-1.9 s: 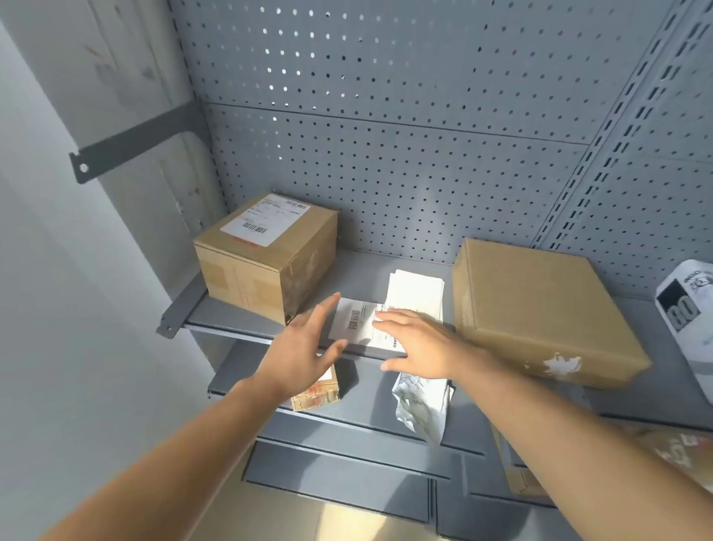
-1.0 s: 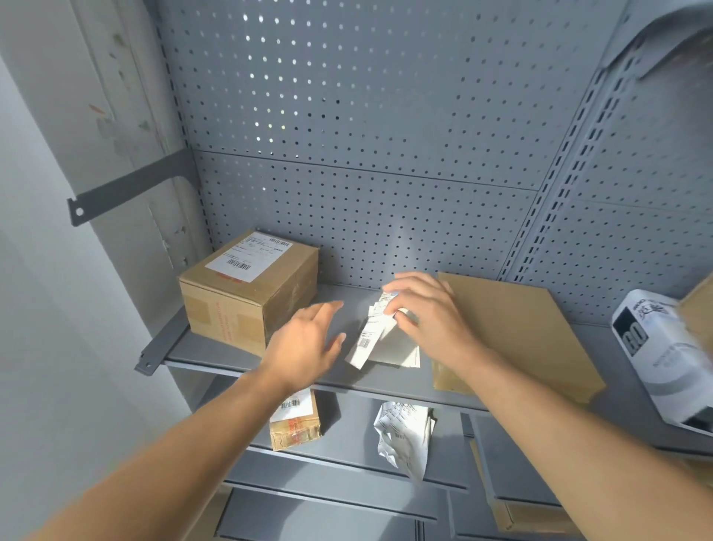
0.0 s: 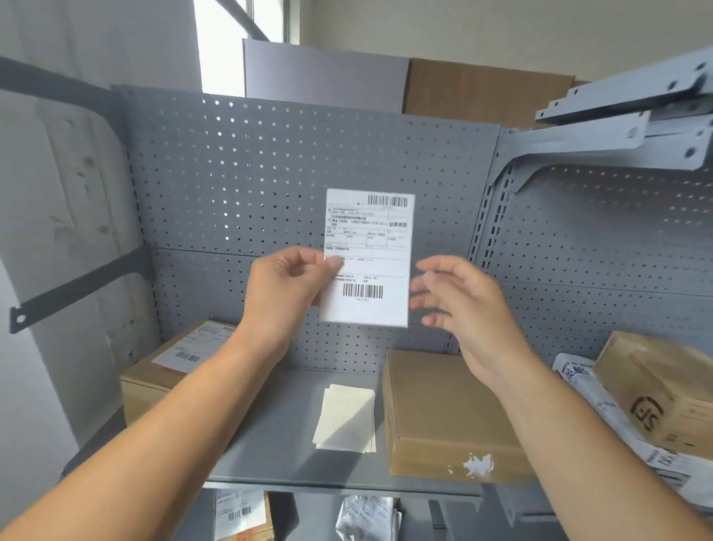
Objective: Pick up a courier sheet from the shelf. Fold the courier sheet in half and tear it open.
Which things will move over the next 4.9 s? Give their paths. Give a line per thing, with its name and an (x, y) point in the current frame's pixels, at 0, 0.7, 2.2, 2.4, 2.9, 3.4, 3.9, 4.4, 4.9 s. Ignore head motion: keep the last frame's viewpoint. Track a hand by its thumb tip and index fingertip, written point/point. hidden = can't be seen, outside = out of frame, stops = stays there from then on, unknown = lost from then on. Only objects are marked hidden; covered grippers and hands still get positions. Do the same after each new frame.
white printed shipping label: (368, 258) (361, 252) (364, 272) (366, 276) (373, 335) (445, 305) (439, 303) (374, 323) (360, 313)
left hand: (338, 259)/(331, 271) (333, 255)/(327, 264) (337, 276)/(333, 284) (339, 280)/(334, 288) (360, 304)/(336, 275) (405, 330)/(391, 329) (386, 325)/(381, 337) (354, 316)/(351, 327) (325, 309)/(329, 320)
right hand: (428, 279)/(418, 269) (410, 321)/(404, 323) (407, 335)/(399, 338) (406, 334)/(399, 337) (417, 328)/(407, 328) (400, 327)/(401, 333) (401, 333)/(397, 340) (421, 333)/(412, 337) (434, 323)/(426, 327)

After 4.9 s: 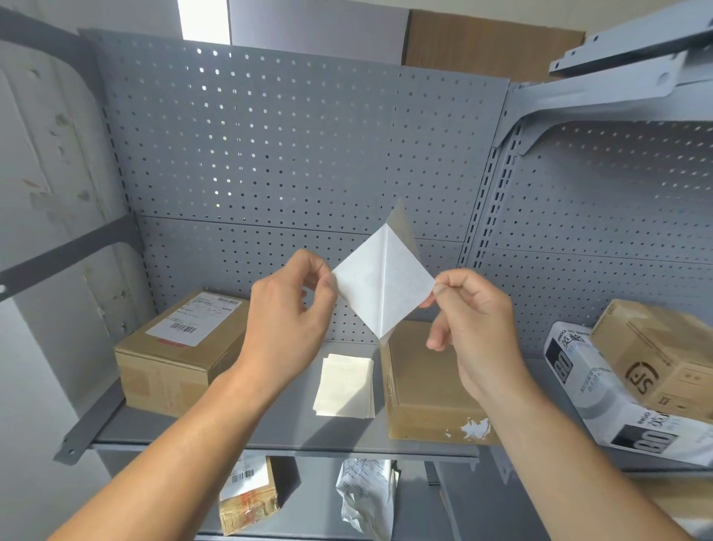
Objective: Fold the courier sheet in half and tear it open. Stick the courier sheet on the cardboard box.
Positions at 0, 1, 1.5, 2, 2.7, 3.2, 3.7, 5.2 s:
white printed shipping label: (362, 279) (336, 266) (320, 269) (320, 276) (440, 293) (483, 319) (440, 320) (409, 302)
translucent label backing paper: (407, 279) (414, 267) (417, 262) (440, 263) (583, 343) (562, 379) (521, 371) hidden
left hand: (325, 276)/(329, 287) (270, 273)/(284, 281) (257, 282)/(267, 290) (256, 290)/(263, 289) (380, 304)/(386, 298) (426, 322)/(432, 321) (388, 324)/(391, 326) (358, 286)/(356, 287)
right hand: (439, 290)/(430, 294) (464, 277)/(467, 274) (479, 279)/(481, 278) (508, 286)/(510, 284) (645, 346)/(640, 341) (605, 371)/(595, 371) (538, 363)/(532, 366) (430, 274)/(423, 277)

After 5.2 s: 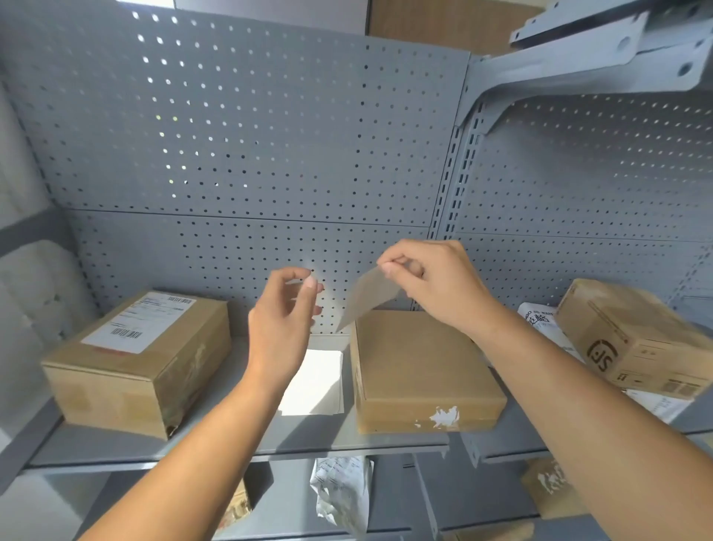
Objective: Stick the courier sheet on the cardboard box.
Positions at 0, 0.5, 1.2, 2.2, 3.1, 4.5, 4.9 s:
white printed shipping label: (369, 294) (386, 272) (414, 280) (410, 343) (412, 353) (411, 361) (410, 360)
left hand: (313, 279)/(311, 281) (357, 299)/(360, 288) (386, 302)/(389, 286) (396, 369)/(391, 346) (395, 379)/(388, 353) (397, 371)/(383, 353) (407, 372)/(381, 347)
right hand: (390, 264)/(383, 267) (426, 275)/(415, 265) (448, 317)/(444, 303) (438, 367)/(435, 349) (437, 381)/(436, 362) (444, 367)/(447, 352) (429, 368)/(449, 350)

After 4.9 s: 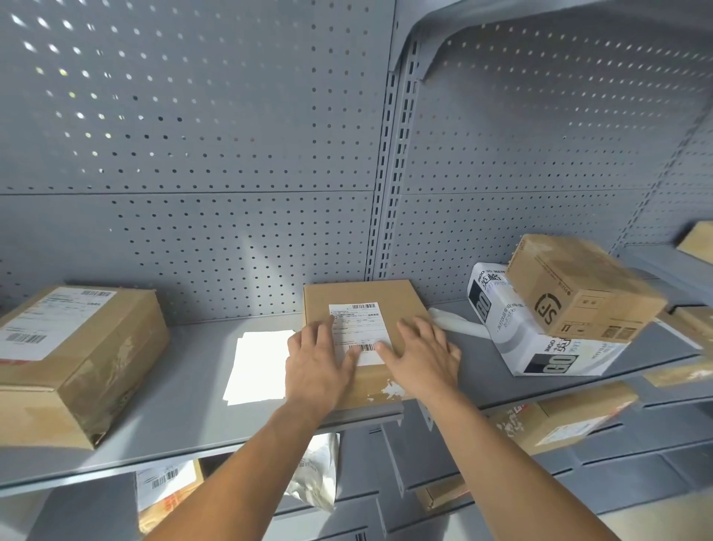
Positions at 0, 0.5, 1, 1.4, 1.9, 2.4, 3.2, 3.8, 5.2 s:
left hand: (356, 346)/(329, 322) (352, 326)/(317, 295) (337, 326)/(317, 297) (356, 329)/(316, 301) (337, 324)/(318, 298) (355, 315)/(319, 290) (354, 317)/(314, 298) (329, 311)/(317, 315) (346, 298)/(312, 292)
right hand: (379, 339)/(401, 318) (361, 329)/(395, 307) (384, 326)/(389, 310) (361, 330)/(389, 310) (388, 322)/(389, 309) (358, 315)/(394, 306) (358, 315)/(395, 307) (380, 305)/(391, 313) (353, 299)/(390, 293)

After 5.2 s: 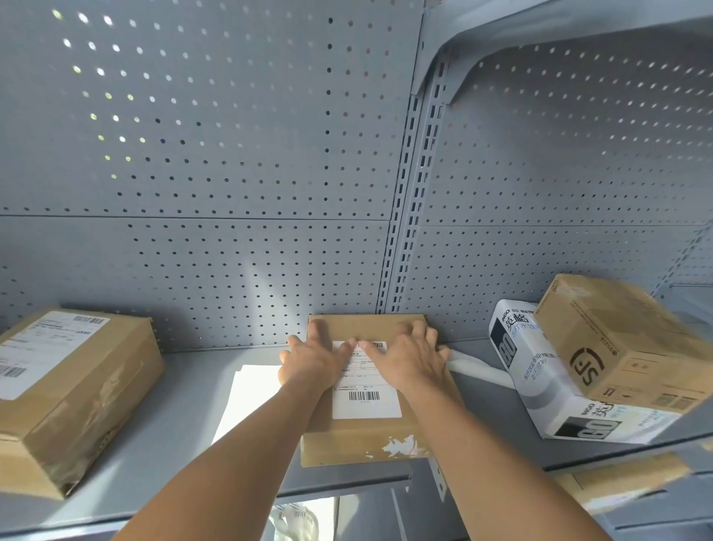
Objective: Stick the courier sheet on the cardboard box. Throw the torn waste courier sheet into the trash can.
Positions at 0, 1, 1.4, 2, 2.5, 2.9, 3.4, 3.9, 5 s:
translucent label backing paper: (480, 369) (480, 369) (480, 369) (480, 369) (480, 369) (467, 369) (501, 371) outside outside
left hand: (354, 337)/(317, 326) (315, 340)/(293, 323) (294, 312)/(282, 305) (406, 369)/(387, 338) (430, 365)/(421, 337) (395, 369)/(400, 338) (427, 383)/(446, 354) (622, 512)/(665, 497) outside
right hand: (361, 338)/(403, 331) (384, 340)/(397, 316) (362, 318)/(374, 288) (469, 368)/(480, 340) (475, 380)/(484, 360) (476, 379)/(472, 363) (500, 382)/(504, 370) outside/(708, 535) outside

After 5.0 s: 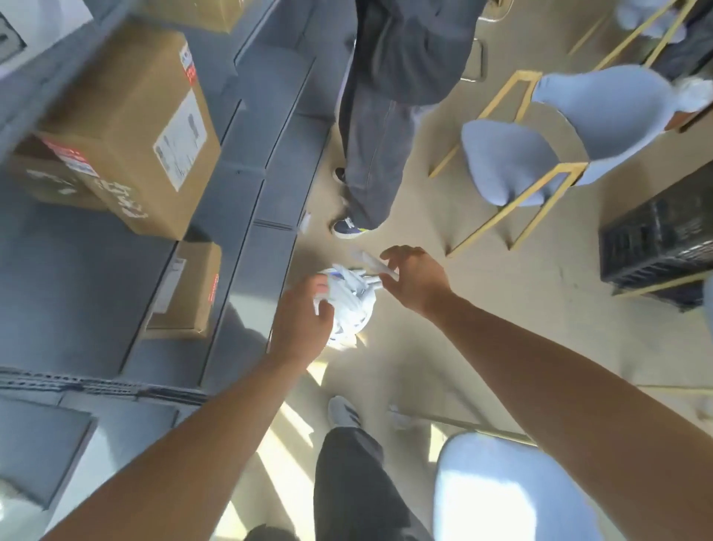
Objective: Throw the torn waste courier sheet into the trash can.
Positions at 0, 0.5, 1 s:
translucent label backing paper: (377, 264) (342, 306) (321, 309)
left hand: (322, 303)/(326, 282) (293, 343)/(295, 330) (287, 347)/(286, 339)
right hand: (384, 272)/(383, 255) (348, 314)/(350, 306) (320, 314)/(325, 302)

